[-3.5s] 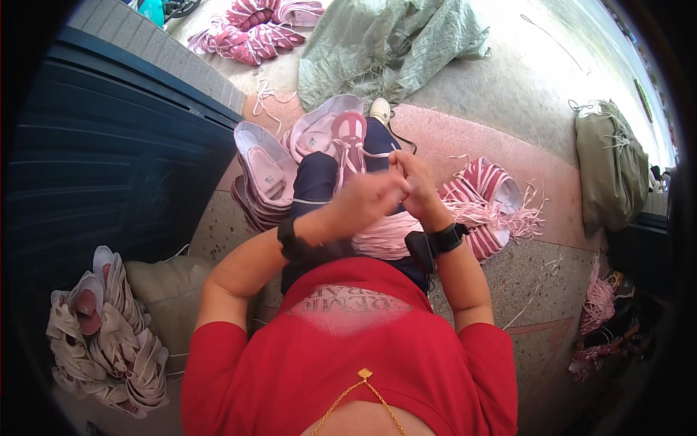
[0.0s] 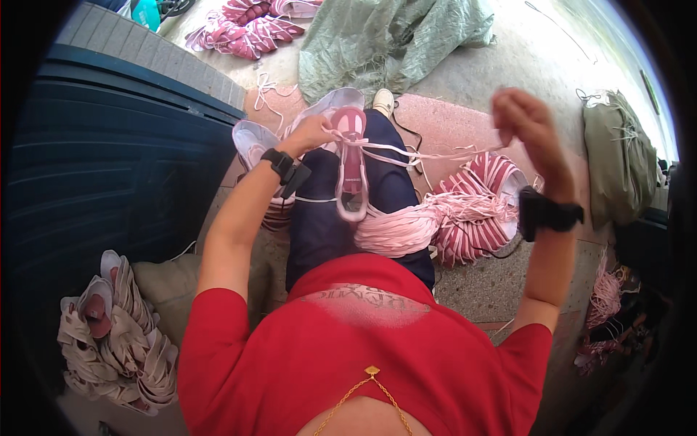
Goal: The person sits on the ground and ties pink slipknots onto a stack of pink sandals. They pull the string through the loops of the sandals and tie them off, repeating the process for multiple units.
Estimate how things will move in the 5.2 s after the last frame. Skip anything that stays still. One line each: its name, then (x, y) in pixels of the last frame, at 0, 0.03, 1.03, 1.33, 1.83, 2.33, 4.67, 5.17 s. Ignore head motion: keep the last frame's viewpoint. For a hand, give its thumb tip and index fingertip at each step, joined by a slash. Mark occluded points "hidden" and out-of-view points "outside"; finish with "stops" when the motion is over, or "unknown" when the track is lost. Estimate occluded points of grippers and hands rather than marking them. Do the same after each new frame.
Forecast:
pink shoelace: (397, 152) (397, 151) (368, 153) (366, 153) (353, 163) (358, 165) hidden hidden
left hand: (336, 135)/(329, 136) (338, 137)/(330, 139) (339, 133)/(339, 137) (335, 136)/(334, 133) (338, 134)/(339, 143) (347, 141)/(341, 146) (361, 135)/(366, 128) (364, 123)/(367, 116)
right hand: (499, 101)/(486, 104) (476, 105)/(466, 110) (350, 179)/(354, 181) (350, 181)/(353, 184) (353, 200)/(355, 200) (353, 207)/(354, 208) unknown

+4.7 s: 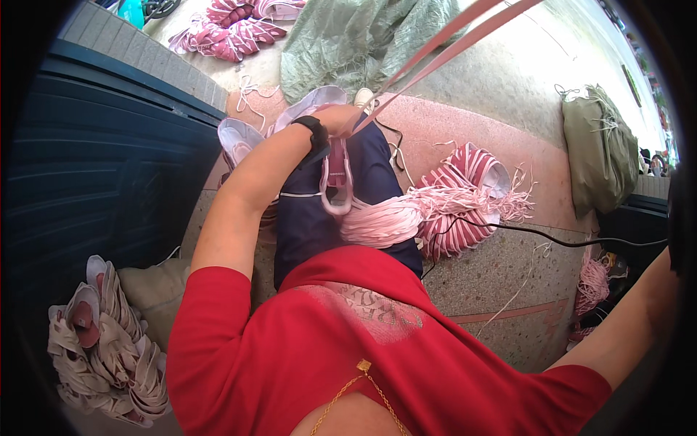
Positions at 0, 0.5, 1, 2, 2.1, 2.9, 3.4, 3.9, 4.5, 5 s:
pink shoelace: hidden hidden (478, 18) (335, 139) (334, 140) (333, 140) (335, 139) (343, 139) (334, 140) (350, 133)
left hand: (346, 131)/(350, 124) (349, 120)/(351, 113) (344, 131)/(352, 125) (138, 140)/(145, 137) (220, 131)/(228, 132) (317, 143)/(314, 145) (323, 143)/(317, 144) (325, 152)/(316, 146) (322, 150)/(320, 143) (336, 140)/(335, 135)

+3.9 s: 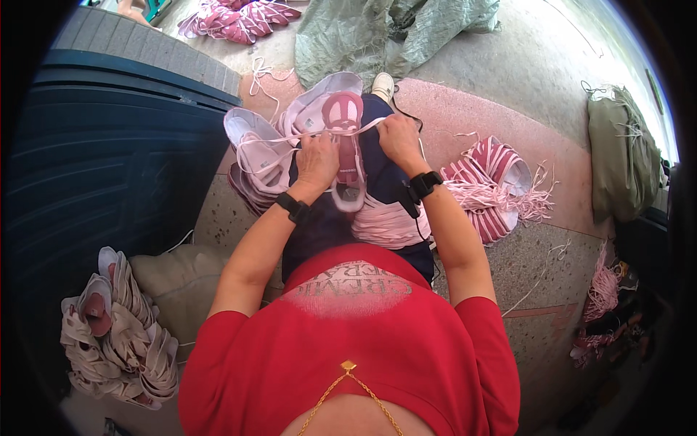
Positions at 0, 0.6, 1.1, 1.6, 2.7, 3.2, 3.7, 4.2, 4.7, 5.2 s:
pink shoelace: (357, 131) (348, 133) (365, 126) (370, 123) (366, 116) (389, 150) (452, 152) (370, 131) (363, 148) (380, 166)
left hand: (337, 146)/(328, 138) (334, 144)/(333, 136) (348, 133)/(348, 128) (352, 126)/(349, 125) (358, 117)/(355, 108) (380, 136)/(382, 129) (371, 113)/(375, 114) (357, 133)/(359, 130) (354, 116)/(350, 117) (362, 113)/(362, 112)
right hand: (380, 125)/(381, 126) (365, 138)/(363, 135) (358, 143)/(368, 141) (365, 143)/(365, 135) (365, 144)/(363, 137) (439, 168)/(438, 158) (667, 262)/(666, 257) (373, 144)/(371, 132) (367, 162)/(374, 168) (360, 196)/(372, 199)

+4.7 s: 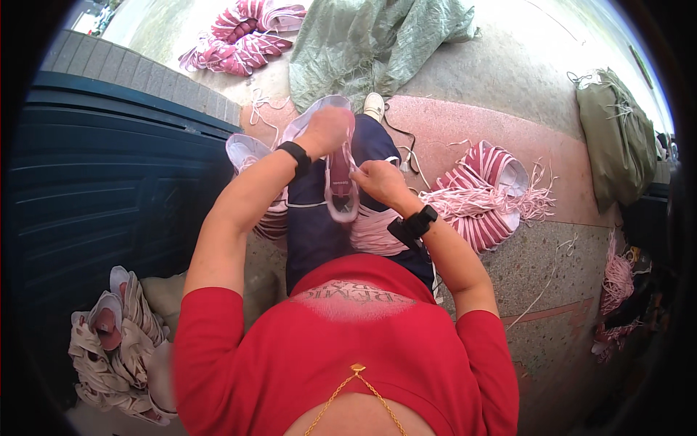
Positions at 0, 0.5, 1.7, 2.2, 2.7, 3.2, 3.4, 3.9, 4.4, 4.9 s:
pink shoelace: (353, 161) (370, 176) (322, 143) (375, 136) (435, 152) (398, 143) (338, 158) (343, 155) stops
left hand: (343, 133)/(339, 134) (349, 129)/(350, 129) (309, 143)/(314, 136) (303, 140)/(309, 132) (384, 170)/(390, 160) (241, 77)/(241, 91) (106, 161)/(104, 170) (306, 150)/(309, 160) (315, 165)/(318, 167) (325, 159)/(323, 159)
right hand: (356, 173)/(364, 178) (352, 205)/(365, 208) (335, 155)/(339, 153) (622, 115)/(624, 141) unknown

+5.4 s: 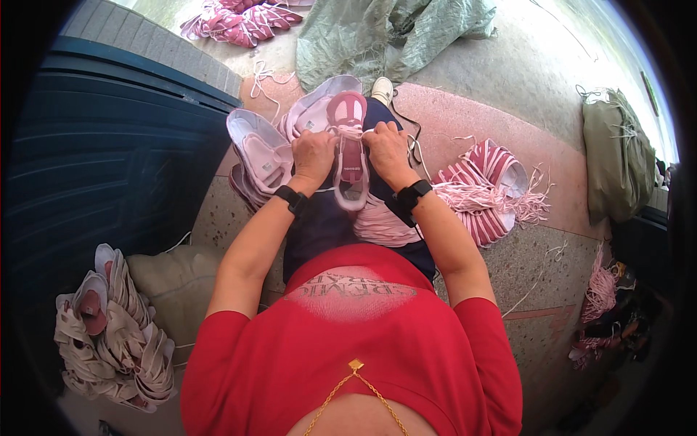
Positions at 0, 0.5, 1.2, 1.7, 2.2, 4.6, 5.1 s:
pink shoelace: (352, 132) (360, 133) (368, 129) (421, 121) (391, 145) (393, 123) (386, 128)
left hand: (340, 143)/(331, 141) (341, 133)/(339, 125) (370, 117)/(368, 98) (379, 131)/(376, 110) (348, 135)/(344, 129) (340, 128)/(337, 136) (358, 124)/(356, 117)
right hand: (368, 142)/(368, 141) (367, 147)/(372, 147) (365, 148)/(363, 145) (544, 101)/(550, 95) (485, 102)/(480, 110) unknown

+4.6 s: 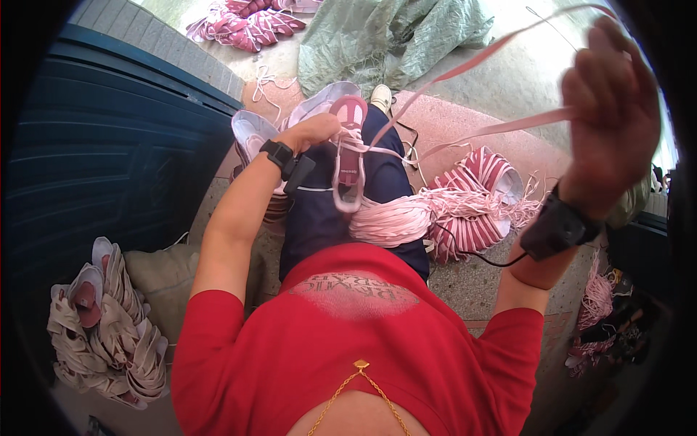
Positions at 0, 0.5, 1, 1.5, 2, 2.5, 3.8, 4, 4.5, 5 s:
pink shoelace: (392, 122) (385, 127) (379, 132) (350, 141) (353, 143) (352, 138) (351, 133) (350, 136) (358, 140) (359, 141)
left hand: (342, 129)/(339, 137) (359, 126)/(358, 120) (267, 50)/(272, 61) (152, 85)/(149, 93) (335, 146)/(335, 153) (334, 146)/(330, 149) (339, 93)/(344, 98) (336, 127)/(336, 122) (345, 144)/(344, 142) (347, 150)/(343, 153)

